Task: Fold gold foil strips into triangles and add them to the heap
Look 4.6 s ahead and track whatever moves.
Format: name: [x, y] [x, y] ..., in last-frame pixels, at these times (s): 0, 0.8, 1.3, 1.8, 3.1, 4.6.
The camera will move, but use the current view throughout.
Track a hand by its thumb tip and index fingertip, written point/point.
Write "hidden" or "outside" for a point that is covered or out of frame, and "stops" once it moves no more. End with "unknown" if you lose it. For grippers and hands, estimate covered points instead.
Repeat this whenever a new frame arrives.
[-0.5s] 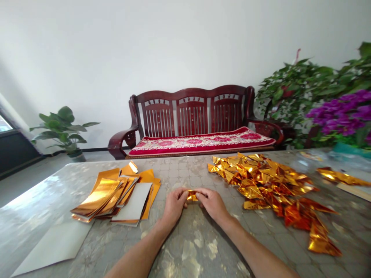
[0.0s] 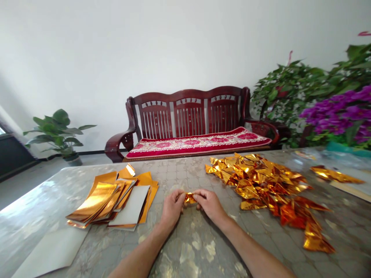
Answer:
left hand: [187, 193]/[187, 197] [189, 192]/[187, 197] [190, 194]/[187, 197] [187, 199]/[186, 199] [186, 197]/[186, 200] [175, 184]/[184, 191]

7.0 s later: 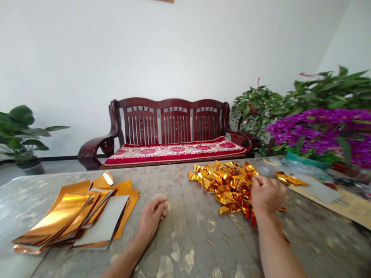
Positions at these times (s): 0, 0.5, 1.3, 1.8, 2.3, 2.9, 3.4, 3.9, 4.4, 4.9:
gold foil sheet with white back: hidden hidden hidden hidden hidden [75, 202] [99, 199] [163, 205] [164, 207] [160, 203]
gold foil sheet: hidden hidden hidden hidden hidden [75, 204] [99, 200] [163, 206] [164, 208] [160, 203]
left hand: [165, 204]/[167, 201] [164, 201]/[166, 197] [85, 197]/[91, 193] [107, 225]/[112, 222] [71, 211]/[67, 211] [63, 214]/[65, 217] [98, 209]/[99, 210] [159, 218]/[162, 216] [149, 205]/[146, 214] [146, 202]/[142, 212]
right hand: [258, 177]/[257, 177] [227, 170]/[226, 170] [183, 203]/[181, 205] [183, 204]/[181, 208] [183, 204]/[181, 208] [183, 205]/[181, 208] [182, 205]/[179, 208] [171, 208]/[172, 210] [174, 206]/[174, 206] [177, 204]/[176, 201]

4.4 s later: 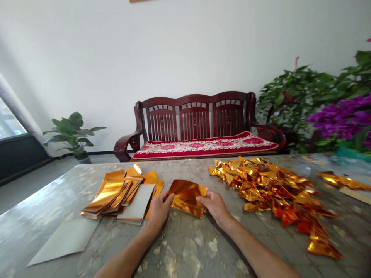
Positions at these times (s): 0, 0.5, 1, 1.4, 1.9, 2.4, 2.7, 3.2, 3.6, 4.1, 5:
gold foil sheet with white back: [187, 197] [183, 193] [184, 194] [185, 201] [189, 209] [192, 211] [195, 210] [198, 193] [201, 193] [199, 196] [192, 212]
gold foil sheet: [187, 198] [183, 193] [184, 195] [185, 203] [189, 211] [192, 213] [196, 212] [198, 195] [200, 195] [198, 197] [192, 214]
left hand: [173, 193]/[170, 202] [170, 191]/[167, 200] [170, 193]/[169, 197] [171, 197]/[175, 197] [179, 203]/[182, 203] [183, 206]/[184, 205] [187, 211]/[186, 205] [186, 210]/[189, 199] [188, 206]/[191, 202] [184, 203]/[184, 210] [183, 203]/[184, 207]
right hand: [196, 196]/[196, 197] [199, 195]/[198, 192] [200, 193]/[198, 189] [194, 194]/[196, 200] [194, 195]/[193, 200] [194, 196]/[194, 200] [195, 195]/[194, 200] [192, 199]/[190, 202] [190, 201]/[189, 205] [190, 199]/[190, 203] [193, 198]/[190, 194]

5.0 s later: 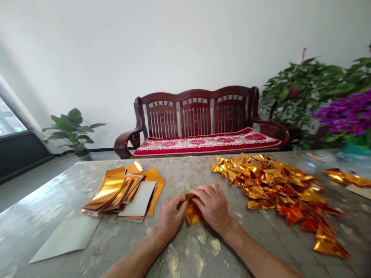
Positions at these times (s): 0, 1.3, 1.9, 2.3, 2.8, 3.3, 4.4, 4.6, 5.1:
gold foil sheet with white back: [194, 210] [187, 208] [187, 208] [190, 211] [190, 213] [189, 213] [200, 187] stops
gold foil sheet: [194, 212] [186, 219] [185, 218] [186, 223] [186, 226] [185, 226] [187, 231] [190, 233] [158, 184]
left hand: [185, 201]/[186, 204] [178, 192]/[179, 199] [178, 193]/[180, 196] [180, 195]/[183, 201] [182, 197]/[185, 202] [182, 197]/[185, 202] [176, 194]/[175, 189] [188, 225]/[188, 202] [152, 177]/[148, 170]
right hand: [195, 196]/[192, 192] [194, 194]/[201, 201] [196, 195]/[194, 202] [195, 196]/[196, 208] [195, 202]/[197, 211] [195, 202]/[195, 210] [215, 184]/[212, 178] [214, 186]/[213, 179] [216, 181]/[214, 180]

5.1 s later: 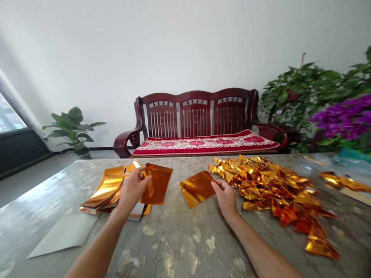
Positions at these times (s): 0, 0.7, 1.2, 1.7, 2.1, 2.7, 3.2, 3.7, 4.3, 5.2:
gold foil sheet with white back: [198, 188] [199, 187] [196, 187] [191, 189] [190, 189] [190, 190] [194, 192] stops
gold foil sheet: [155, 184] [117, 182] [119, 190] stops
left hand: [150, 176]/[147, 169] [138, 184]/[138, 172] [184, 193]/[191, 186] [187, 201]/[191, 203] [187, 200]/[188, 205] [186, 201]/[189, 203] [185, 201]/[185, 206] [185, 200]/[181, 205] [184, 201]/[181, 205] [181, 200]/[180, 203]
right hand: [213, 182]/[211, 181] [213, 182]/[211, 179] [207, 190]/[200, 190] [202, 199]/[198, 200] [207, 201]/[198, 198] [203, 198]/[202, 202] [204, 197]/[205, 203] [207, 198]/[209, 203] stops

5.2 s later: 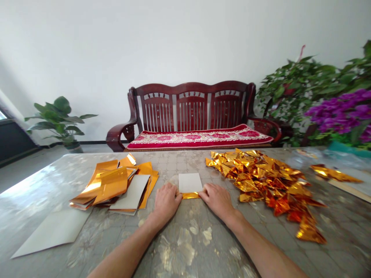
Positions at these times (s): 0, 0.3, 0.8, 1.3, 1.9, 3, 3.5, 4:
gold foil sheet with white back: [190, 185] [191, 185] [190, 185] [190, 186] [182, 186] [190, 194] [191, 185] [191, 187]
left hand: [178, 193]/[176, 197] [179, 194]/[177, 197] [188, 203]/[193, 202] [182, 206]/[188, 199] [184, 209]/[187, 208] [187, 192]/[191, 189] [188, 197]/[189, 197] [185, 196]/[185, 201]
right hand: [203, 191]/[206, 195] [203, 191]/[206, 195] [200, 191]/[199, 190] [201, 199]/[197, 200] [204, 191]/[204, 192] [199, 190]/[197, 191] [197, 195]/[197, 196] [199, 195]/[199, 199]

